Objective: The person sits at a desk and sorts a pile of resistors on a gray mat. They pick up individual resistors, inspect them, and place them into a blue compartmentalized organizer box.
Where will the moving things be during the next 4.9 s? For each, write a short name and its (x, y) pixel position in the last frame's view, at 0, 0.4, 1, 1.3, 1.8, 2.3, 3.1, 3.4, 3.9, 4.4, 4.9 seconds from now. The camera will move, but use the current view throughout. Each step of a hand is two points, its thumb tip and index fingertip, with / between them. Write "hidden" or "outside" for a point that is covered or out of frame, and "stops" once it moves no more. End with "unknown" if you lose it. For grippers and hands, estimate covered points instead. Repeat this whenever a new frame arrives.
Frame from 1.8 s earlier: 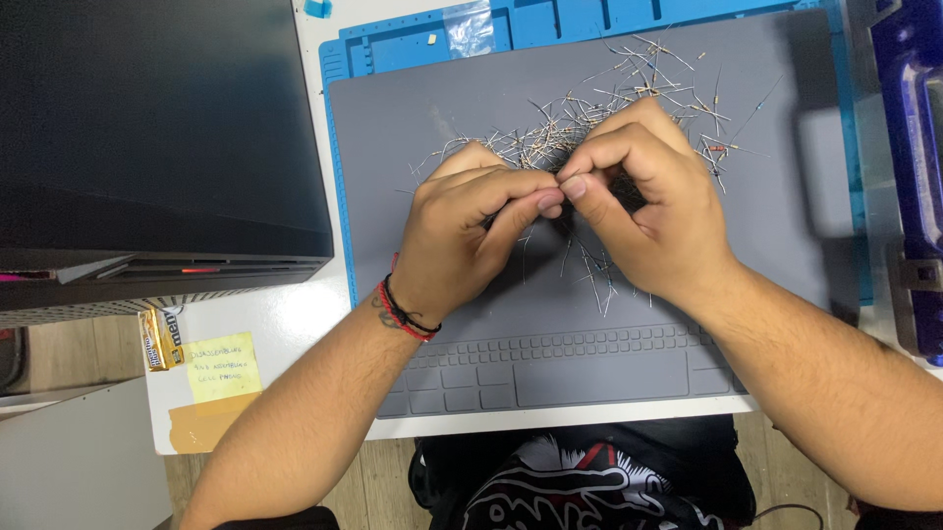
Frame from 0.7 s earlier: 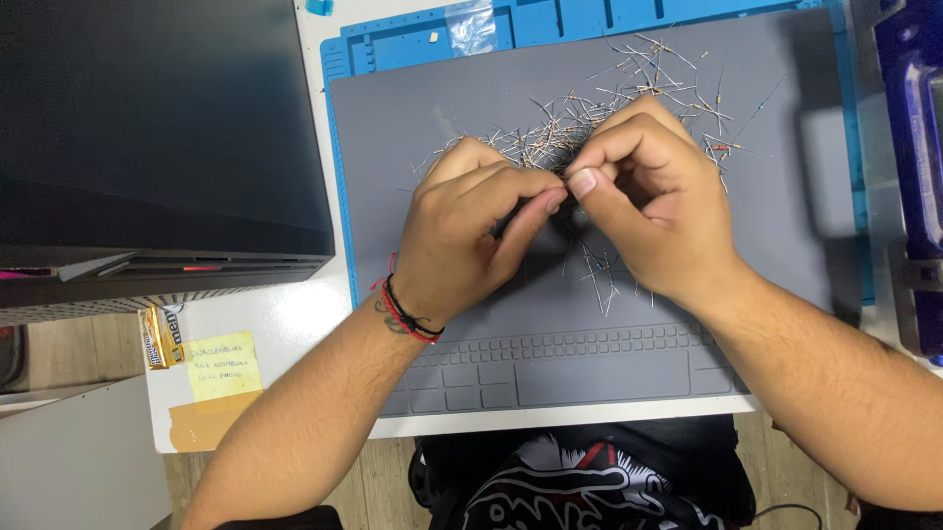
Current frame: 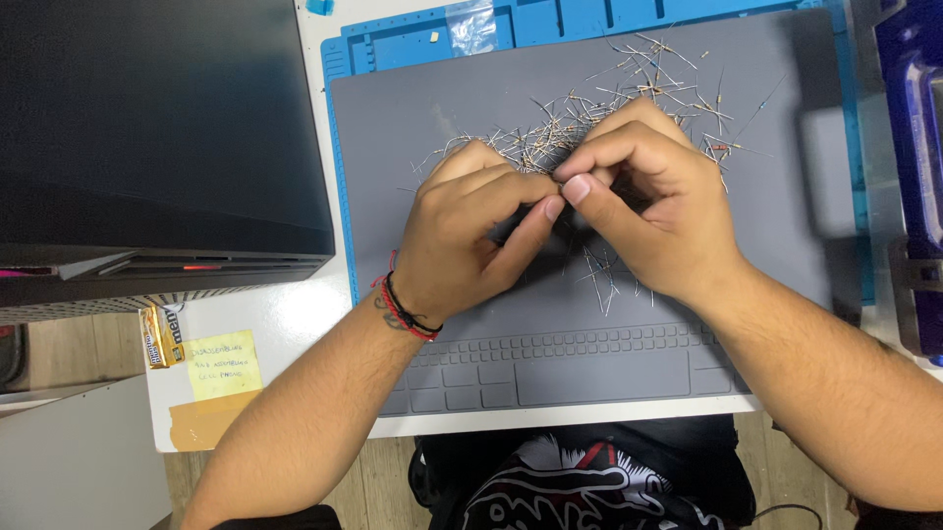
small resistor with wire leads: (560, 184) (556, 190) (558, 181) (546, 174) (534, 167) (519, 154) (518, 153) (538, 170) (543, 174) (530, 160) (545, 170)
left hand: (553, 200)/(555, 205) (556, 204)/(559, 204) (546, 188)/(554, 181) (538, 180)/(542, 174) (524, 171)/(531, 161) (508, 160)/(517, 160) (511, 157)/(517, 159) (529, 176)/(528, 179) (533, 178)/(531, 182) (521, 165)/(525, 163) (531, 175)/(538, 175)
right hand: (570, 176)/(565, 174) (568, 180)/(569, 183) (602, 174)/(595, 116) (568, 213)/(557, 108) (572, 242)/(570, 96) (572, 249)/(569, 103) (578, 247)/(575, 100) (574, 253)/(557, 111) (574, 257)/(552, 118) (574, 251)/(559, 108) (562, 263)/(553, 117)

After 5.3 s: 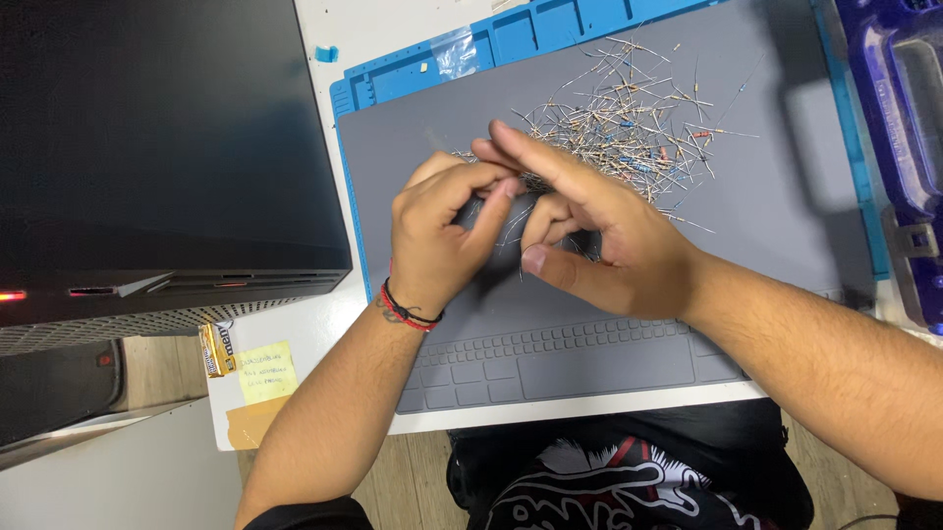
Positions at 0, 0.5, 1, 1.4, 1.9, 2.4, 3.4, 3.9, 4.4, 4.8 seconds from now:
small resistor with wire leads: (517, 175) (511, 168) (505, 164) (495, 159) (525, 174) (537, 183) (576, 118) hidden hidden hidden
left hand: (508, 181)/(507, 183) (502, 175)/(506, 175) (495, 171)/(500, 170) (487, 164)/(496, 165) (511, 182)/(517, 178) (533, 199)/(534, 189) (571, 125)/(576, 109) outside unknown
right hand: (526, 260)/(505, 130) (526, 255)/(507, 128) (528, 251)/(509, 126) (531, 246)/(511, 121) (543, 176)/(535, 167) (550, 167)/(547, 180) (566, 153)/(556, 144) (550, 163)/(543, 148) (544, 179)/(547, 123) (533, 209)/(515, 160)

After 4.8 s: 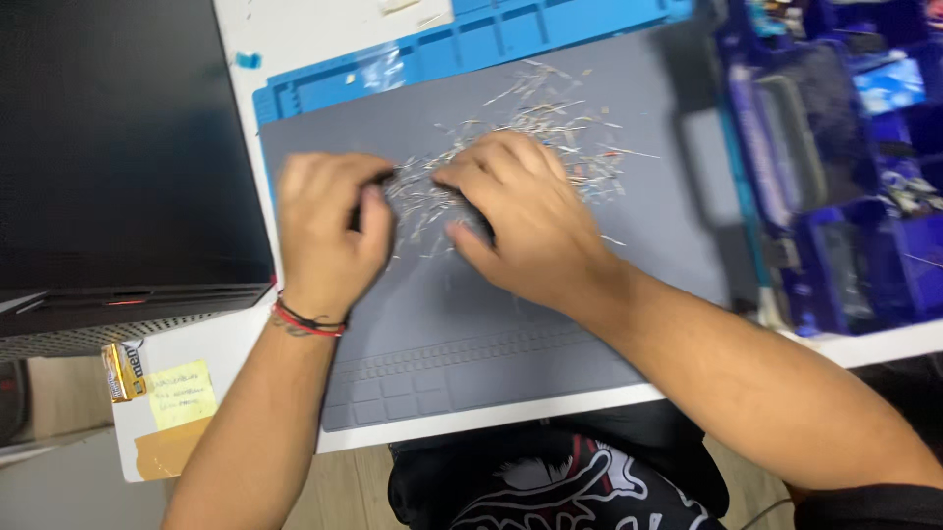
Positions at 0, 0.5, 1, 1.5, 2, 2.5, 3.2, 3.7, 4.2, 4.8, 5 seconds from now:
small resistor with wire leads: hidden hidden hidden (445, 198) (438, 217) (426, 224) (436, 229) (426, 216) (433, 217) stops
left hand: (371, 181)/(389, 167) (439, 236)/(430, 214) (407, 226)/(420, 206) (437, 232)/(424, 198) (438, 230)/(428, 216) (418, 228)/(418, 224) (427, 230)/(428, 233) (416, 218)/(417, 225) stops
right hand: (459, 225)/(441, 178) (465, 216)/(460, 202) (474, 202)/(459, 209) (462, 190)/(453, 194) (455, 193)/(456, 196) (436, 222)/(435, 216) (449, 214)/(448, 221) (493, 158)/(502, 153) (443, 207)/(436, 198) (444, 215)/(442, 211) (436, 222)/(438, 214)

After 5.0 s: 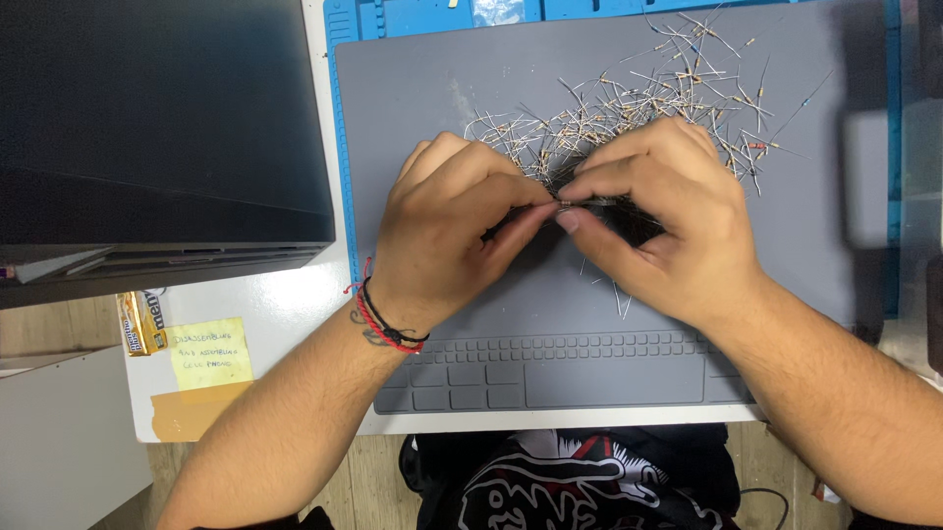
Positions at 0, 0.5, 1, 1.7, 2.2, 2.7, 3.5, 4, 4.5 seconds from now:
left hand: (551, 196)/(543, 204) (561, 213)/(551, 220) (557, 215)/(549, 216) (531, 190)/(511, 205) (529, 194)/(511, 209) (529, 173)/(518, 182) (546, 195)/(540, 170) (523, 166)/(522, 165) (555, 204)/(545, 162)
right hand: (565, 203)/(572, 195) (581, 195)/(580, 199) (589, 195)/(588, 199) unknown

